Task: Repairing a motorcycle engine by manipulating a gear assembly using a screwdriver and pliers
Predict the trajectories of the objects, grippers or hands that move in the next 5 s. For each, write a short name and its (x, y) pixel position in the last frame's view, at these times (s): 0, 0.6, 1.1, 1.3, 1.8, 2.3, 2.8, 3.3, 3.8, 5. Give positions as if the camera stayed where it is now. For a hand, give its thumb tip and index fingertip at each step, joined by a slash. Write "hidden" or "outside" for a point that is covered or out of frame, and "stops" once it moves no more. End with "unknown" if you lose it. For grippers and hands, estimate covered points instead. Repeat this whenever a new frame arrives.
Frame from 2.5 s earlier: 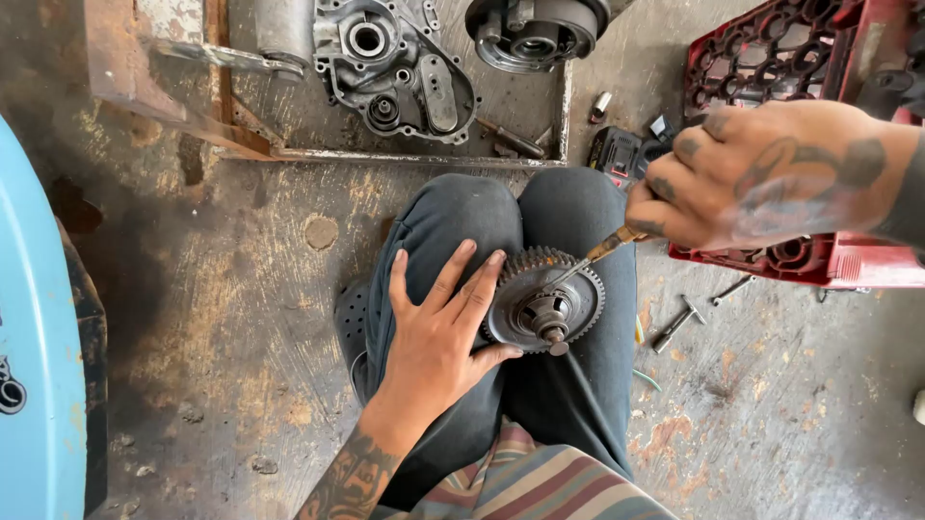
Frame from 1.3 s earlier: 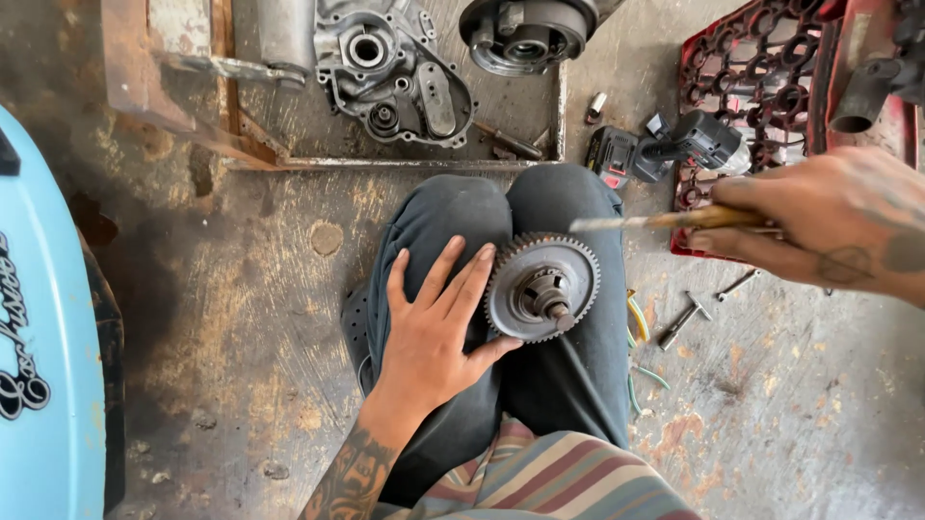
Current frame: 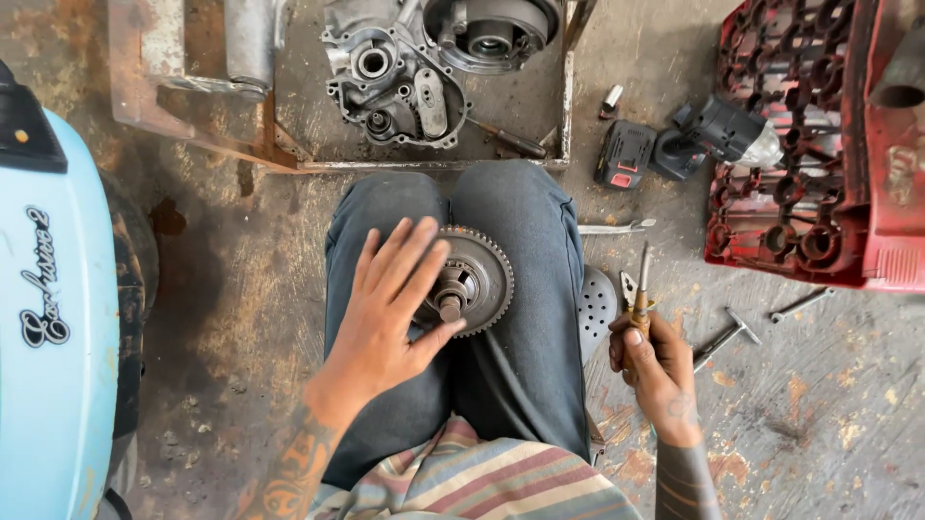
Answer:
steel gear stack on shaft: (462, 282) (460, 289) (440, 271) (442, 262) (453, 273) (456, 263) (461, 269) (467, 270) (469, 265) (475, 263)
flat screwdriver with amber handle: (640, 311) (539, 200) (525, 349) (546, 322) (525, 228) (522, 201) (515, 319) (500, 309) (510, 308) (518, 297)
left hand: (462, 320)/(449, 244) (458, 349)/(401, 257) (419, 247)/(427, 196) (440, 224)/(454, 193) (450, 231)/(464, 215) (422, 222)/(431, 192) (427, 258)/(434, 214) (446, 321)/(427, 219) (447, 319)/(427, 215) (439, 311)/(435, 216)
right hand: (629, 330)/(613, 326) (502, 243)/(512, 237) (517, 392)/(516, 349) (523, 364)/(534, 329) (505, 261)/(520, 238) (521, 239)/(532, 205) (561, 400)/(531, 319) (532, 377)/(523, 308) (555, 385)/(520, 299) (541, 365)/(523, 299)

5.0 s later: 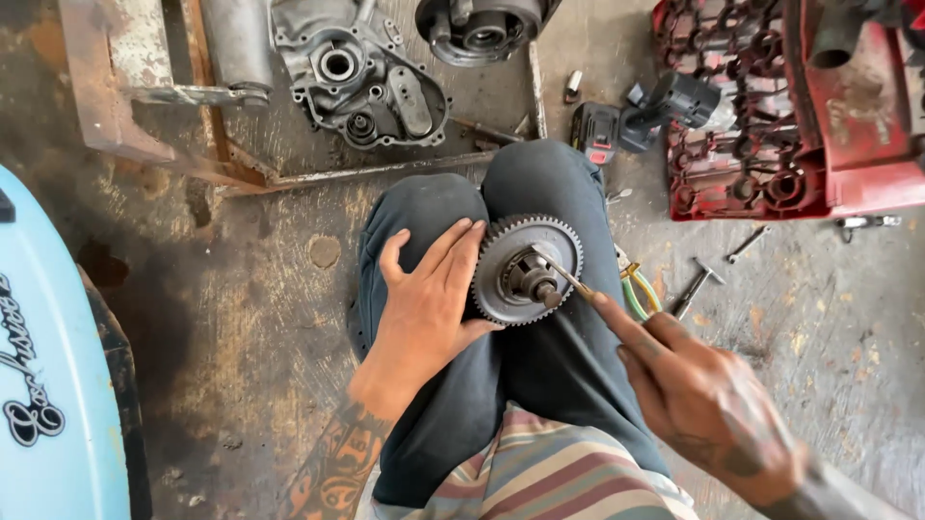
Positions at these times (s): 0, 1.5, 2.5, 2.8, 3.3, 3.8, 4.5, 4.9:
steel gear stack on shaft: (525, 269) (623, 252) (582, 325) (579, 322) (580, 321) (576, 324) stops
flat screwdriver with amber handle: (590, 295) (730, 177) (734, 319) (717, 347) (697, 335) (694, 346) (676, 354) (675, 361)
left hand: (490, 324)/(481, 229) (624, 357)/(591, 174) (586, 368)/(584, 301) (580, 369)/(585, 287) (592, 382)/(597, 287) (600, 395)/(595, 296) (601, 405)/(583, 283) (606, 399)/(572, 291)
right hand: (627, 355)/(599, 296) (683, 256)/(689, 226) (776, 379)/(747, 319) (762, 399)/(721, 331) (769, 379)/(704, 331) (762, 387)/(689, 334) (735, 399)/(673, 343) (730, 413)/(675, 347)

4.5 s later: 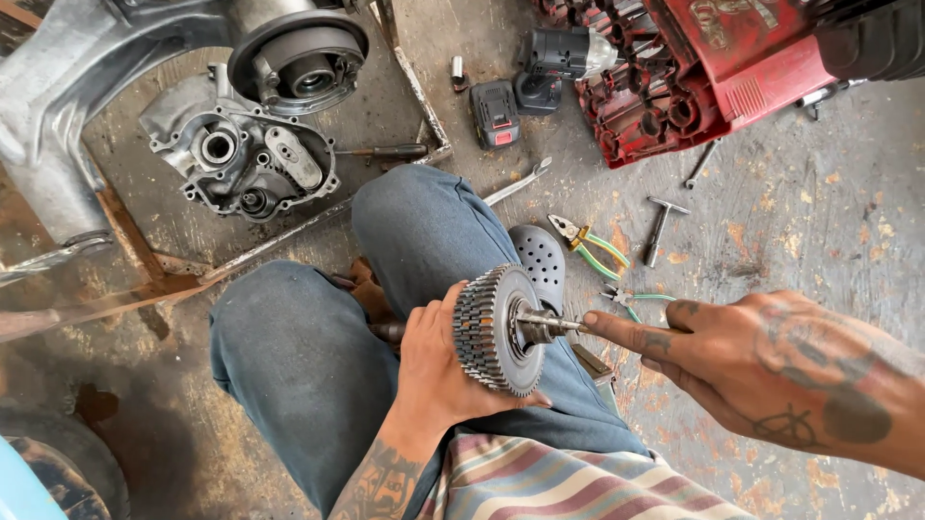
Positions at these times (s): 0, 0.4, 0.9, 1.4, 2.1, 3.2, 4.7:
steel gear stack on shaft: (496, 329) (496, 332) (498, 336) (499, 342) (498, 349) (493, 347) (493, 342)
flat screwdriver with amber handle: (597, 329) (602, 335) (604, 336) (609, 337) (608, 342) (617, 341) (604, 354)
left hand: (547, 399)/(493, 286) (549, 391)/(488, 297) (549, 394)/(496, 301) (543, 400)/(496, 306) (537, 415)/(493, 311) (532, 411)/(490, 309) (538, 398)/(494, 309)
right hand: (664, 358)/(592, 318) (666, 372)/(598, 321) (687, 359)/(601, 316) (690, 359)/(607, 316) (681, 364)/(605, 323) (692, 364)/(621, 328) (662, 393)/(599, 345)

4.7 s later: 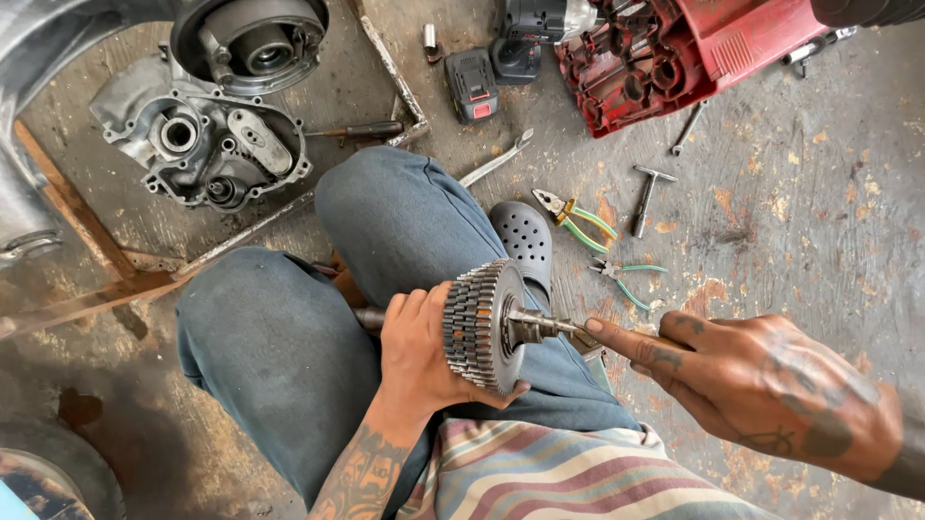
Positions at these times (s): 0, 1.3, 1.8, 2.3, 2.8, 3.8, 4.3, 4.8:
flat screwdriver with amber handle: (597, 332) (604, 339) (583, 331) (582, 332) (589, 341) (581, 340) (539, 350) (595, 371)
left hand: (531, 380)/(482, 292) (527, 389)/(483, 295) (529, 382)/(482, 293) (533, 372)/(481, 292) (532, 364)/(478, 288) (534, 357)/(481, 282) (515, 391)/(485, 291) (524, 386)/(478, 288)
right hand: (657, 368)/(591, 324) (695, 378)/(611, 319) (663, 371)/(585, 322) (656, 378)/(580, 326) (637, 384)/(582, 333) (638, 379)/(589, 336) (584, 384)/(542, 333) (676, 433)/(603, 360)

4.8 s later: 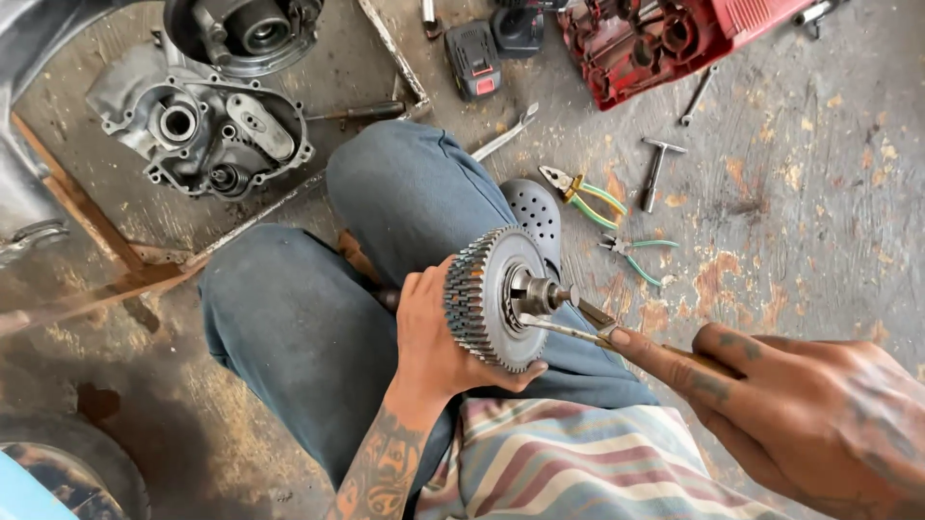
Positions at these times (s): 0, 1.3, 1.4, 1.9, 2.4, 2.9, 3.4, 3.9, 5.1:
flat screwdriver with amber handle: (616, 344) (614, 303) (615, 302) (616, 302) (616, 303) (615, 305) (613, 305) (616, 299) (604, 311)
right hand: (702, 402)/(625, 332) (679, 324)/(613, 288) (676, 327)/(616, 290) (665, 325)/(615, 293) (662, 324)/(616, 295) (658, 326)/(617, 299) (655, 326)/(616, 299) (648, 319)/(648, 297) (669, 354)/(632, 292)

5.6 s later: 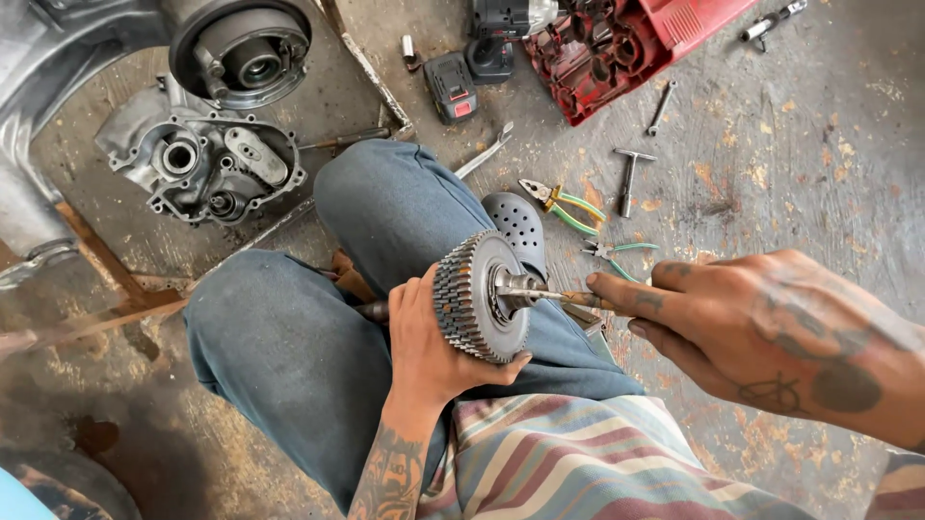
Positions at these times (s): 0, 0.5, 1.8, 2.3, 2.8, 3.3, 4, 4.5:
flat screwdriver with amber handle: (587, 299) (584, 299) (594, 334) (585, 303) (648, 287) (594, 298) (576, 304) (577, 301)
left hand: (521, 355)/(471, 268) (533, 359)/(474, 268) (518, 379)/(475, 269) (520, 371)/(474, 269) (514, 368)/(480, 271) stops
right hand: (654, 329)/(607, 281) (651, 321)/(597, 276) (684, 362)/(597, 314) (661, 314)/(598, 280) (648, 305)/(627, 270) (646, 312)/(595, 263) (643, 324)/(594, 283) (631, 318)/(592, 287)

